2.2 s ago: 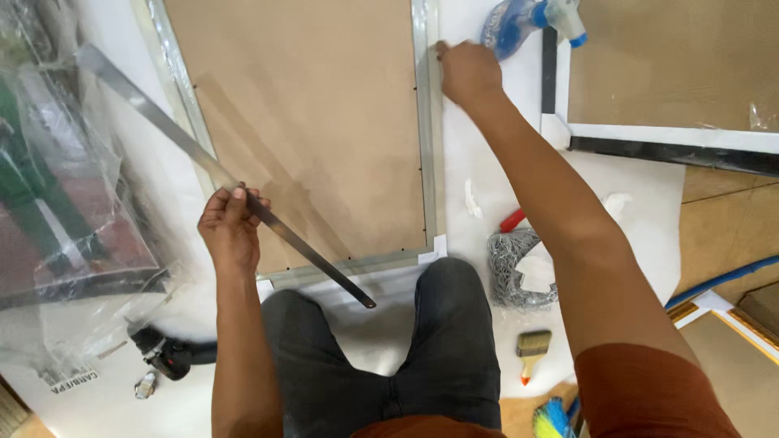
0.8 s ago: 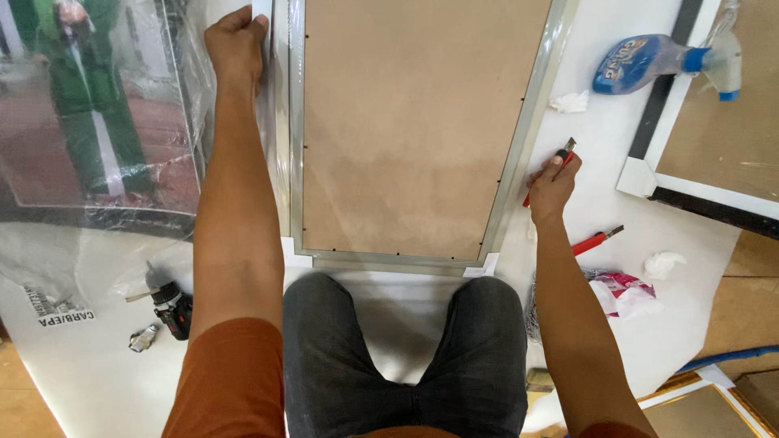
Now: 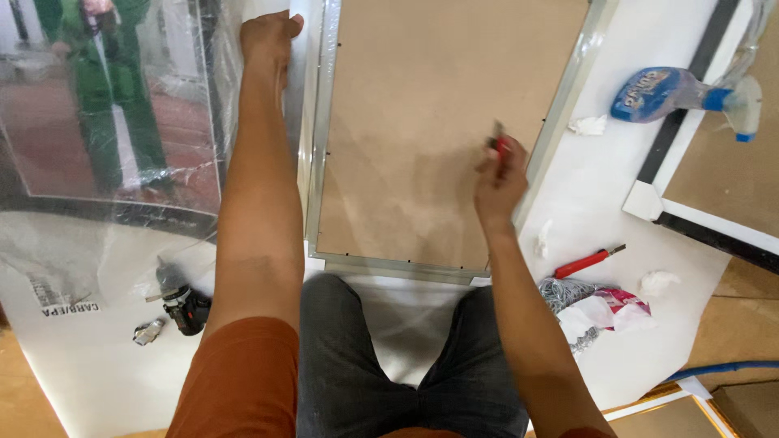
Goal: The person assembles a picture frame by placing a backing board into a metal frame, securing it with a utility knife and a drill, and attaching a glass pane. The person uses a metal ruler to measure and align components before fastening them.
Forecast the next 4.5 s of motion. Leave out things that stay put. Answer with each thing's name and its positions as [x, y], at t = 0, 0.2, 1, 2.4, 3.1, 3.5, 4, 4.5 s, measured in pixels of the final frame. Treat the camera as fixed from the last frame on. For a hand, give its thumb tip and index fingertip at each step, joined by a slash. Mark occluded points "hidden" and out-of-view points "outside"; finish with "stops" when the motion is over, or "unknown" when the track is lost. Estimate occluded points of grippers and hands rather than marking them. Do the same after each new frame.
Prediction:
long metal ruler: [296, 103] [290, 95] [287, 91] [289, 89] [283, 89] [284, 91] [282, 90] [289, 95]
red utility knife with silver tip: [499, 151] [396, 88] [318, 30] [317, 28] [313, 29] [318, 29] [317, 30] hidden
left hand: [301, 15]/[294, 11] [300, 20]/[298, 22] [303, 30]/[297, 33] [300, 36]/[290, 44] [299, 37]/[294, 44] [299, 35]/[299, 43] [299, 34]/[302, 41] [303, 38]/[306, 38]
right hand: [493, 150]/[502, 136] [399, 92]/[402, 70] [334, 43]/[322, 27] [334, 39]/[321, 21] [333, 41]/[324, 29] [340, 38]/[329, 33] [343, 42]/[331, 36] [332, 49]/[334, 52]

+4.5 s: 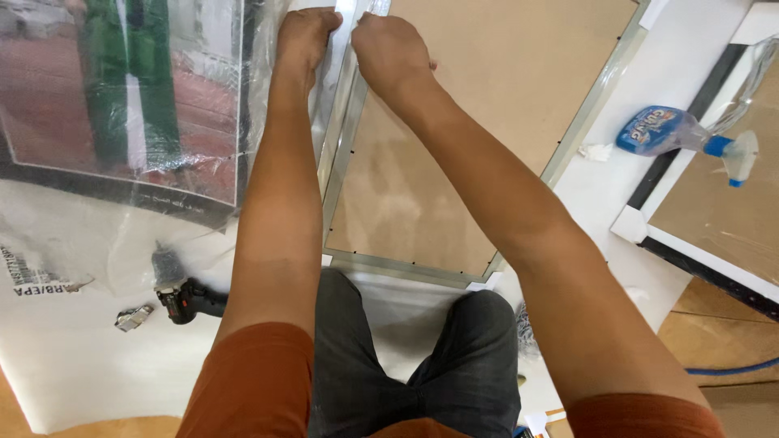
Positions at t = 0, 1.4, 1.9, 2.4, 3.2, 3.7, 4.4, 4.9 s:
long metal ruler: [327, 85] [245, 114] stops
red utility knife with silver tip: hidden [545, 261] [529, 249] stops
blue spray bottle: [676, 134] [676, 134] [676, 134] [676, 134] [676, 134] [707, 199] [611, 382] [591, 366]
pair of plastic-wrapped picture frames: [721, 195] [721, 195] [721, 195] [721, 195] [721, 195] [721, 195] [679, 196] hidden
left hand: [337, 18]/[339, 17] [316, 218]/[295, 197] [356, 243]/[322, 215] [454, 300]/[446, 262] outside [720, 257]/[762, 239] outside unknown
right hand: [372, 37]/[372, 40] [546, 273]/[560, 269] [525, 300]/[535, 287] [540, 364]/[542, 354] outside [690, 323]/[727, 315] [623, 379]/[625, 383] [568, 365]/[573, 374]

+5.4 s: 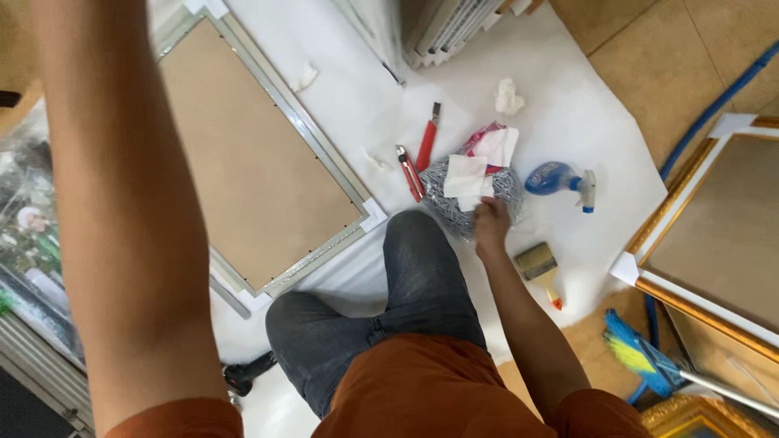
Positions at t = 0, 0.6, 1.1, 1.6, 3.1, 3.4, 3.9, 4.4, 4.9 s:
pair of plastic-wrapped picture frames: hidden [156, 135] [124, 116] [160, 96] [222, 415] outside outside outside outside
right hand: [481, 206]/[483, 200] [381, 198]/[378, 197] [325, 127]/[326, 133] [319, 64]/[321, 72] [182, 280]/[185, 257] [161, 381]/[159, 357] [154, 422]/[147, 399] [155, 415]/[159, 397] [124, 434]/[132, 423]

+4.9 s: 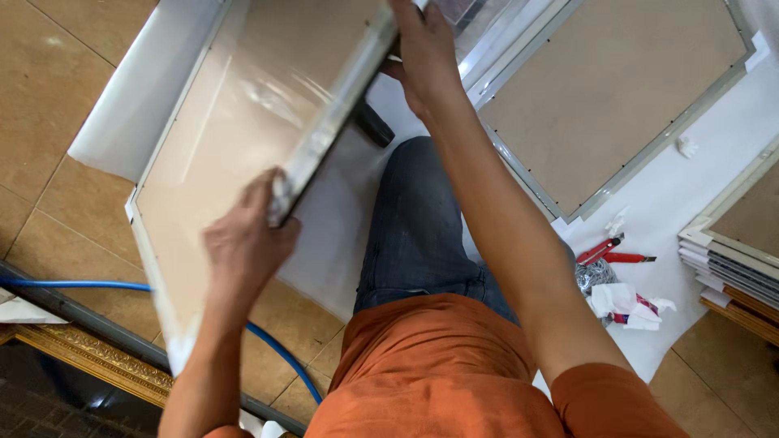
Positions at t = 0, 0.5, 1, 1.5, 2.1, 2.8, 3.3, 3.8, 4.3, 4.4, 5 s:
red utility knife with dark tip: [627, 258] [627, 258] [627, 258] [627, 258] [627, 258] [627, 258] [627, 258] [629, 257] [534, 207] [500, 191] [418, 127]
pair of plastic-wrapped picture frames: [262, 134] [194, 64] [180, 74] [225, 76] [287, 93] [292, 123] [305, 126] [284, 146] stops
black cordless drill: [372, 124] [372, 124] [352, 66] [363, 64] [632, 272] [656, 297] [633, 311] stops
silver metal wristwatch: hidden [277, 64] [308, 80] [376, 87] [619, 299] [642, 295] [632, 286] hidden hidden hidden hidden
left hand: [291, 221]/[269, 161] [160, 135]/[138, 85] [116, 166]/[96, 121] [203, 184]/[186, 143] [336, 218]/[324, 184] [362, 227]/[351, 211] [372, 236]/[346, 208] [383, 194]/[361, 162] [390, 128]/[389, 93] [388, 122]/[390, 90] [390, 119]/[392, 104]
right hand: [408, 7]/[399, 2] [298, 92]/[286, 57] [323, 91]/[326, 61] [376, 114]/[395, 92] [606, 295]/[626, 309] [630, 301]/[661, 314] [617, 248]/[627, 259] [628, 250]/[630, 255] [543, 201]/[537, 190] [502, 188]/[498, 180] [411, 121]/[413, 120]

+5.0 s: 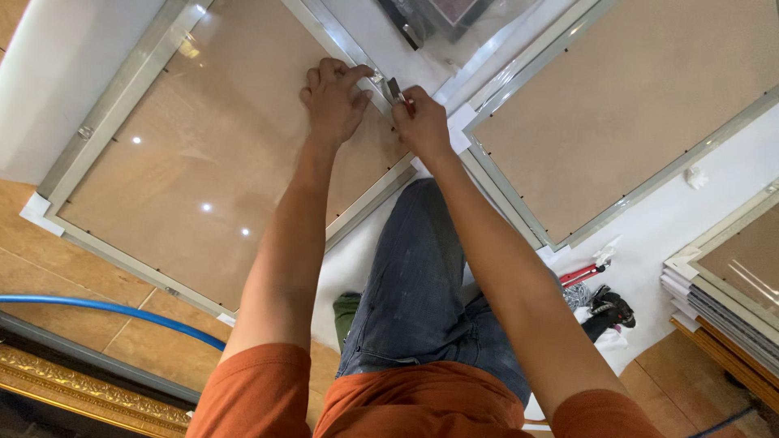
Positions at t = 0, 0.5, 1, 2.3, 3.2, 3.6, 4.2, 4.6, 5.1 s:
red utility knife with dark tip: [405, 107] [400, 94] [443, 97] [436, 82] [423, 92] [402, 36] [407, 134] [400, 131] [397, 130]
left hand: [370, 95]/[372, 75] [373, 90]/[374, 72] [375, 93]/[371, 70] [374, 100]/[365, 74] [365, 102]/[354, 72] [362, 105]/[343, 74] [361, 101]/[358, 82] stops
right hand: [396, 102]/[399, 97] [394, 81]/[394, 89] [402, 71]/[401, 68] [390, 73]/[387, 70] [372, 82]/[370, 79] [376, 74]/[369, 76] [385, 97]/[387, 99] stops

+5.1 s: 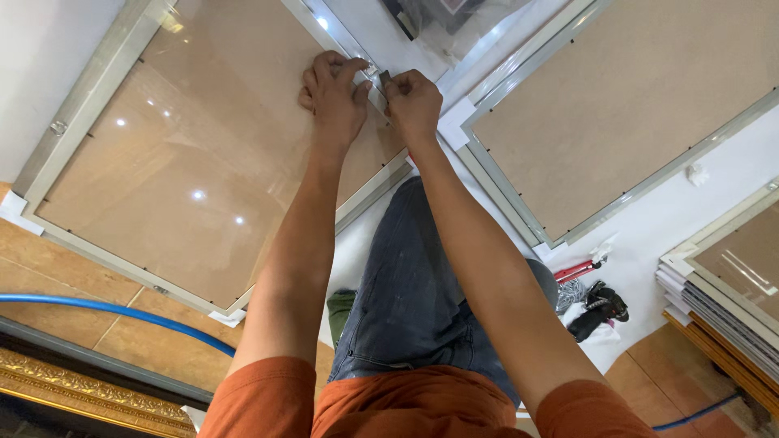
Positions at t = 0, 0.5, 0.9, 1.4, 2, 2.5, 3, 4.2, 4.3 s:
red utility knife with dark tip: [400, 120] [402, 115] [400, 115] [406, 112] [406, 114] [408, 111] [439, 146] hidden hidden
black cordless drill: [599, 308] [599, 308] [599, 308] [599, 308] [599, 308] [599, 308] [599, 308] [626, 299] [618, 288]
left hand: [370, 87]/[368, 68] [371, 85]/[375, 69] [371, 86]/[376, 75] [375, 83]/[379, 69] [380, 82]/[380, 68] [381, 81]/[379, 68] [378, 72]/[375, 66] [355, 95]/[350, 61] [350, 104]/[333, 58]
right hand: [389, 82]/[391, 86] [392, 82]/[393, 87] [390, 81]/[390, 87] [395, 78]/[394, 81] [392, 76]/[392, 79] [393, 71]/[391, 76] [430, 105]/[431, 110] [586, 297]/[606, 306] [580, 286]/[607, 299]

